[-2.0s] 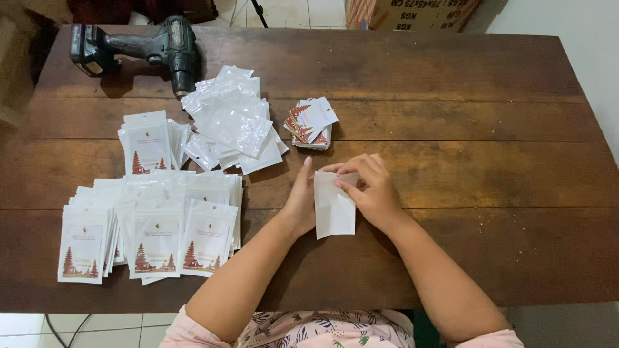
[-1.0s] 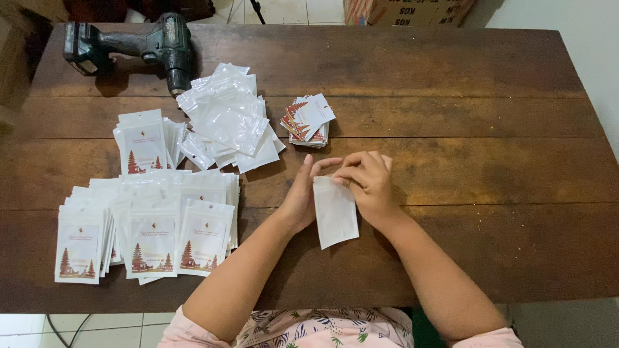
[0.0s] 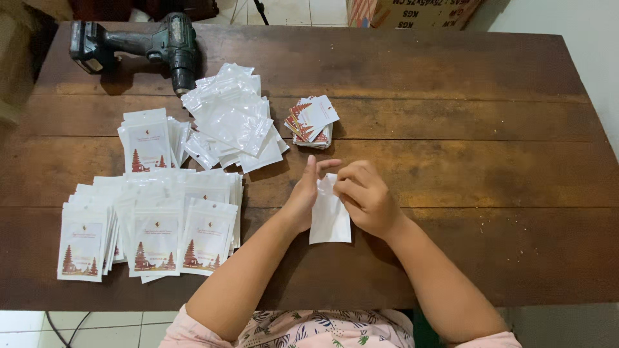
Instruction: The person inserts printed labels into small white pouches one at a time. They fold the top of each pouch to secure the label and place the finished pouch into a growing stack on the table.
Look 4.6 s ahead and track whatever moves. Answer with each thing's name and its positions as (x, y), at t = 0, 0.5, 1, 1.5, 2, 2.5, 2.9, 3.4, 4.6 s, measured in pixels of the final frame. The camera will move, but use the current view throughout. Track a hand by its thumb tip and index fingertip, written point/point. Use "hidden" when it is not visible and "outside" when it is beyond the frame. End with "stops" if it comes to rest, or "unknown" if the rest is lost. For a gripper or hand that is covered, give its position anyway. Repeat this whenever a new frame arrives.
printed temple label card: (315, 116) (315, 116) (315, 116) (315, 116) (315, 116) (317, 116) (320, 115) (352, 122) (358, 180)
left hand: (311, 156)/(341, 163) (319, 160)/(349, 165) (322, 160)/(349, 169) (317, 160)/(341, 167) (321, 158)/(346, 172) (312, 157)/(341, 165) (314, 158)/(343, 165) (314, 158)/(344, 166) (329, 166)/(355, 180)
right hand: (336, 184)/(336, 197) (332, 196)/(334, 193) (326, 192)/(331, 194) (327, 193)/(332, 192) (328, 182)/(321, 183) (317, 114)/(343, 101) (326, 112)/(338, 103) (356, 130)/(359, 113) (369, 172)/(358, 162)

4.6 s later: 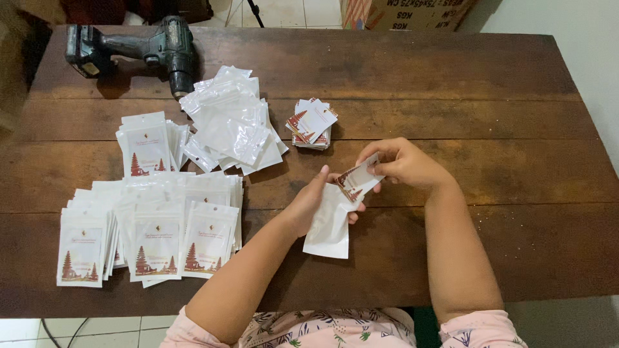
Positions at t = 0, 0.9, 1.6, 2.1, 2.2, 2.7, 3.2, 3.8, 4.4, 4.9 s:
small white zip pouch: (330, 221) (329, 227) (330, 221) (336, 221) (337, 218) (336, 221) (333, 218) (333, 219) (332, 212) (327, 205)
printed temple label card: (360, 180) (358, 192) (345, 178) (340, 186) (340, 185) (335, 192) (332, 202) (333, 216) (332, 218) (329, 210)
left hand: (331, 167)/(356, 181) (340, 175)/(362, 189) (336, 164)/(352, 175) (315, 160)/(353, 170) (315, 159)/(354, 169) (310, 154)/(360, 173) (305, 152)/(349, 162) (304, 154)/(346, 163) (299, 151)/(337, 155) (288, 151)/(317, 147)
right hand: (370, 172)/(359, 162) (367, 184)/(352, 181) (341, 200)/(330, 143) (335, 182)/(329, 160) (335, 163)/(327, 151) (356, 146)/(325, 155) (353, 152)/(329, 168) (348, 158)/(330, 177) (351, 150)/(342, 152) (311, 182)/(333, 165)

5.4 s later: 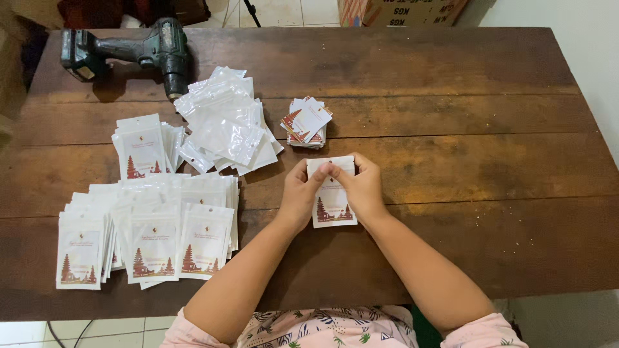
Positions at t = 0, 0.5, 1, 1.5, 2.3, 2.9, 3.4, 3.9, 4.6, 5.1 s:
small white zip pouch: (332, 191) (326, 193) (331, 187) (297, 176) (142, 141) (147, 150) (142, 154) stops
printed temple label card: (333, 197) (327, 198) (331, 194) (297, 185) (146, 148) (149, 156) (143, 159) stops
small white zip pouch: (228, 135) (228, 135) (228, 135) (228, 135) (228, 135) (228, 135) (228, 135) (230, 134) (320, 153) (339, 175)
left hand: (325, 168)/(324, 168) (333, 170)/(321, 173) (312, 162)/(320, 174) (274, 164)/(272, 158) (120, 133)/(118, 127) (135, 150)/(112, 130) (220, 140)/(230, 121) (236, 142)/(238, 123) (303, 146)/(298, 146) (326, 166)/(322, 167)
right hand: (320, 166)/(334, 170) (343, 154)/(342, 180) (348, 146)/(348, 178) (358, 147)/(334, 164) (342, 155)/(323, 175) (339, 157)/(321, 176) (322, 165)/(311, 182) (322, 167)/(311, 185) (351, 149)/(340, 165) (358, 146)/(358, 149)

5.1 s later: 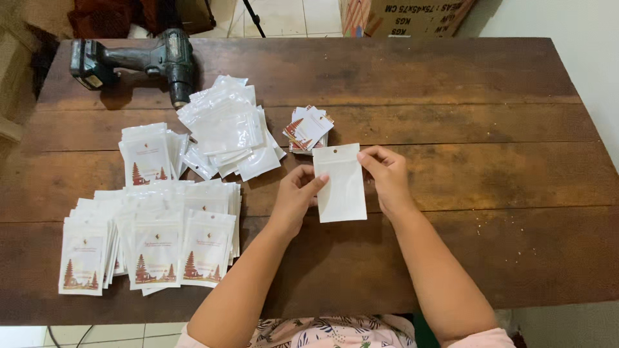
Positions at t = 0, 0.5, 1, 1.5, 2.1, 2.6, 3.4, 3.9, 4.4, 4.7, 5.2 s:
small white zip pouch: (339, 183) (323, 195) (334, 204) (332, 206) (327, 203) (328, 207) (329, 206) (332, 210) (332, 209) (331, 203) (324, 194)
left hand: (327, 174)/(323, 175) (300, 155)/(344, 165) (315, 162)/(350, 177) (311, 158)/(350, 165) (310, 159)/(342, 164) (312, 169)/(342, 171) (320, 174)/(354, 179) (325, 174)/(352, 177) (323, 172)/(351, 183) (311, 163)/(346, 168) (301, 157)/(335, 160)
right hand: (359, 154)/(359, 157) (342, 173)/(340, 173) (333, 180)/(335, 166) (331, 185)/(336, 176) (332, 184)/(335, 184) (325, 188)/(327, 189) (333, 189)/(334, 191) (335, 192)/(337, 195) (336, 191)/(334, 194) (327, 135)/(328, 126) (313, 134)/(319, 109)

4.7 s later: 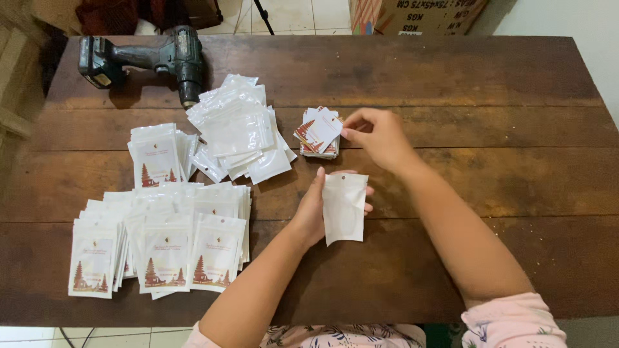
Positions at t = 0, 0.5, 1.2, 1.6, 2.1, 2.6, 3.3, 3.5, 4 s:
small white zip pouch: (344, 208) (337, 199) (338, 200) (342, 205) (346, 214) (348, 215) (348, 220) (347, 220) (349, 232)
printed temple label card: (318, 131) (321, 128) (329, 127) (369, 120) (384, 150) (375, 165) (382, 183) (382, 182) (378, 195)
left hand: (325, 166)/(360, 172) (315, 160)/(350, 164) (314, 162)/(350, 164) (316, 162)/(355, 165) (323, 168)/(363, 173) (331, 170)/(364, 175) (339, 174)/(373, 182) (341, 176)/(371, 183) (349, 184)/(378, 193)
right hand: (342, 137)/(343, 128) (325, 134)/(332, 109) (345, 125)/(343, 108) (382, 119)/(380, 111) (382, 156)/(393, 140) (375, 170)/(378, 150) (383, 183)/(377, 169) (381, 184)/(377, 168) (378, 196)/(367, 183)

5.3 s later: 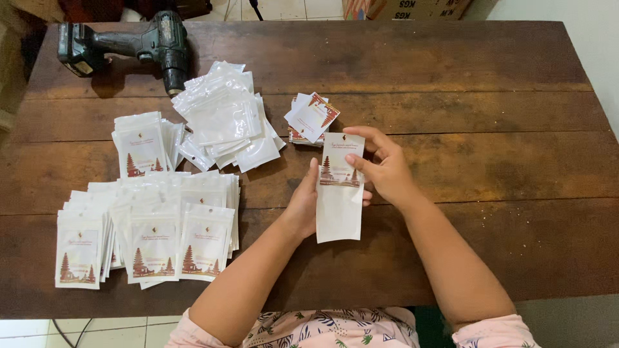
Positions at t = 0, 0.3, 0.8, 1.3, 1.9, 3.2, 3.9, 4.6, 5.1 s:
small white zip pouch: (339, 206) (339, 205) (335, 201) (335, 201) (333, 201) (334, 198) (336, 198) (338, 194) (354, 183)
printed temple label card: (341, 160) (339, 173) (334, 179) (334, 186) (333, 195) (334, 205) (336, 204) (337, 201) (353, 190)
left hand: (320, 158)/(360, 170) (315, 155)/(358, 167) (312, 152)/(355, 158) (311, 154)/(346, 150) (308, 154)/(346, 148) (303, 154)/(334, 147) (306, 155)/(332, 147) (333, 164)/(330, 172) (337, 168)/(335, 169)
right hand: (346, 158)/(348, 127) (347, 158)/(342, 142) (355, 141)/(339, 149) (349, 150)/(331, 157) (340, 164)/(334, 168) (330, 174)/(349, 161) (346, 164)/(336, 162) (352, 160)/(339, 168) (374, 146)/(358, 157)

